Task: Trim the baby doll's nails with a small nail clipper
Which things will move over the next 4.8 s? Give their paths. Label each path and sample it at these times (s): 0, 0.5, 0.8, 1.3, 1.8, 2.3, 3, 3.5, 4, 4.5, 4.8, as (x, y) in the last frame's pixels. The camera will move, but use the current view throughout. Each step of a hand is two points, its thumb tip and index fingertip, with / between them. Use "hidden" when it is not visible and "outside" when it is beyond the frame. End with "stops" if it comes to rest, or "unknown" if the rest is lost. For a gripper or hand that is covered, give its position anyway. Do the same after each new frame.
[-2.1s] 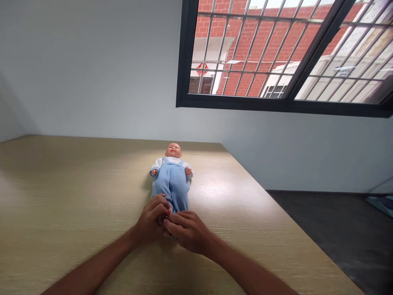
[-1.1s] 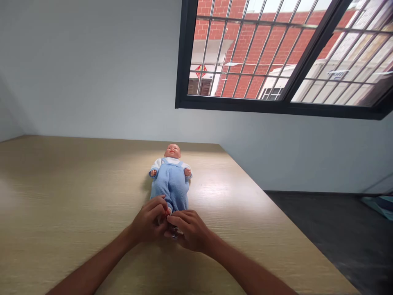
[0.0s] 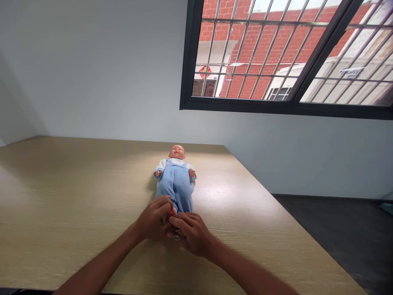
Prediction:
small metal nail clipper: (176, 233) (175, 235) (174, 236) (173, 237) (170, 236) (170, 237) (167, 238) (184, 231) (188, 230) stops
left hand: (174, 217)/(170, 219) (175, 218)/(171, 219) (172, 216)/(171, 219) (173, 218)/(171, 218) (172, 217)/(170, 218) (172, 217)/(168, 220) (172, 218)/(168, 220) (177, 230)/(179, 223) (178, 218)/(182, 216) (179, 221)/(183, 217) (182, 222)/(185, 218)
right hand: (173, 232)/(169, 223) (169, 236)/(168, 224) (171, 232)/(167, 225) (170, 232)/(166, 225) (168, 232)/(164, 225) (166, 235)/(164, 227) (165, 232)/(162, 227) (177, 233)/(176, 223) (183, 232)/(182, 221) (176, 238)/(179, 225) (181, 234)/(183, 224)

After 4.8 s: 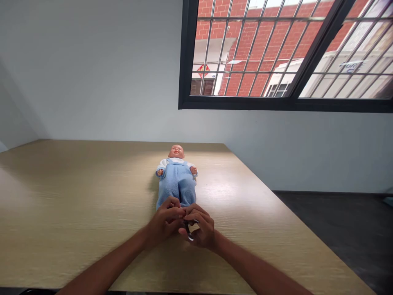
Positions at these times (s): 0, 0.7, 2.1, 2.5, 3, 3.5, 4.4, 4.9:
small metal nail clipper: (190, 229) (189, 230) (185, 230) (186, 231) (185, 229) (183, 230) (183, 227) (181, 219)
right hand: (182, 232)/(184, 223) (180, 231)/(183, 222) (182, 226)/(181, 222) (181, 224)/(182, 221) (181, 222)/(181, 221) (179, 223)/(179, 223) (178, 221)/(177, 220) (178, 217)/(178, 219)

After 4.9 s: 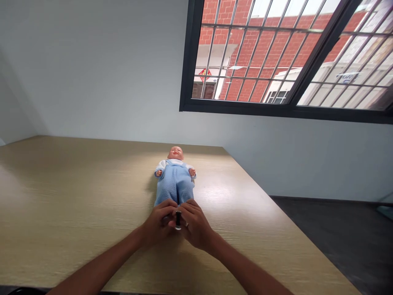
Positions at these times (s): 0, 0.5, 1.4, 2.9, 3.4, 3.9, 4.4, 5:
small metal nail clipper: (178, 220) (173, 226) (186, 202) (180, 211) (179, 226) (171, 232) (174, 232) (175, 230)
right hand: (175, 218)/(175, 220) (175, 220)/(174, 224) (184, 203)/(185, 201) (179, 220)/(179, 211) (171, 228)/(175, 219) (167, 228)/(171, 226) (169, 227)/(173, 225) (169, 227)/(172, 222)

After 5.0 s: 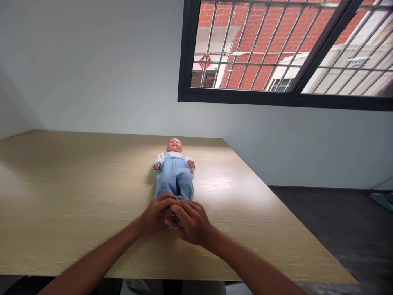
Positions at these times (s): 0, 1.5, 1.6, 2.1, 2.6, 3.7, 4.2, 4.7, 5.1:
small metal nail clipper: (174, 220) (178, 215) (179, 215) (180, 215) (179, 214) (176, 214) (172, 218) stops
left hand: (176, 215)/(180, 207) (176, 214)/(178, 204) (176, 213)/(178, 204) (176, 212)/(174, 206) (175, 211)/(175, 207) (181, 219)/(178, 217) (177, 218)/(176, 215) stops
right hand: (168, 219)/(171, 213) (170, 216)/(172, 207) (170, 216)/(172, 207) (171, 217)/(172, 206) (171, 216)/(172, 205) (167, 217)/(179, 217) (167, 216)/(172, 216) (170, 216)/(171, 218) (169, 217)/(171, 219)

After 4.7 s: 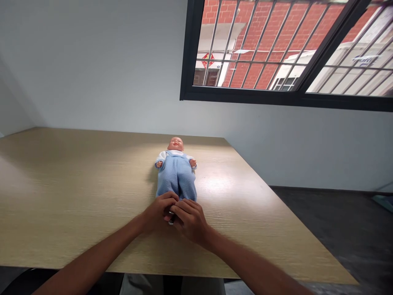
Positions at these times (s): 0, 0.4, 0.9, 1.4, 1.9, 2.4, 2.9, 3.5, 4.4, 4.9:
baby doll in blue overalls: (176, 170) (176, 170) (176, 171) (176, 171) (176, 171) (177, 171) (176, 171) (176, 173) (178, 181) (179, 187)
small metal nail clipper: (172, 217) (171, 216) (173, 220) (173, 221) (173, 218) (174, 218) (174, 219) (180, 208) (202, 185) (202, 181)
left hand: (176, 215)/(177, 213) (173, 215)/(175, 214) (176, 216)/(178, 215) (178, 218)/(179, 214) (178, 217)/(179, 213) (176, 214)/(177, 211) (174, 210)/(175, 210) (174, 208)/(174, 186) (171, 211)/(171, 180) (172, 202)/(172, 185)
right hand: (171, 214)/(172, 216) (170, 214)/(172, 216) (169, 218)/(172, 216) (168, 219)/(171, 216) (169, 218)/(171, 215) (169, 219)/(171, 214) (169, 219)/(171, 214) (175, 207)/(176, 202) (190, 188)/(193, 185) (195, 179)/(195, 185)

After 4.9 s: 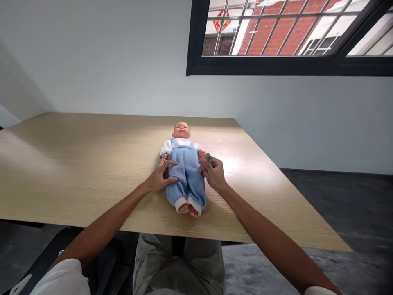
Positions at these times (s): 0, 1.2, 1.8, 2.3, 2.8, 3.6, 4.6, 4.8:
baby doll in blue overalls: (185, 166) (187, 181) (186, 182) stops
small metal nail clipper: (208, 160) (172, 149) (180, 144) (181, 146) (178, 149) (177, 154) (175, 160) (175, 162)
left hand: (179, 179)/(178, 165) (175, 168)/(174, 164) (176, 153)/(176, 154) (174, 152)/(173, 146) (175, 154)/(175, 150) (176, 155)/(176, 151) (178, 158)/(175, 152) (178, 158)/(175, 152)
right hand: (201, 158)/(200, 164) (167, 155)/(168, 152) (179, 141)/(179, 143) (175, 152)/(177, 147) (173, 156)/(174, 149) (173, 157)/(172, 151) (173, 161)/(167, 156) (172, 162)/(167, 157)

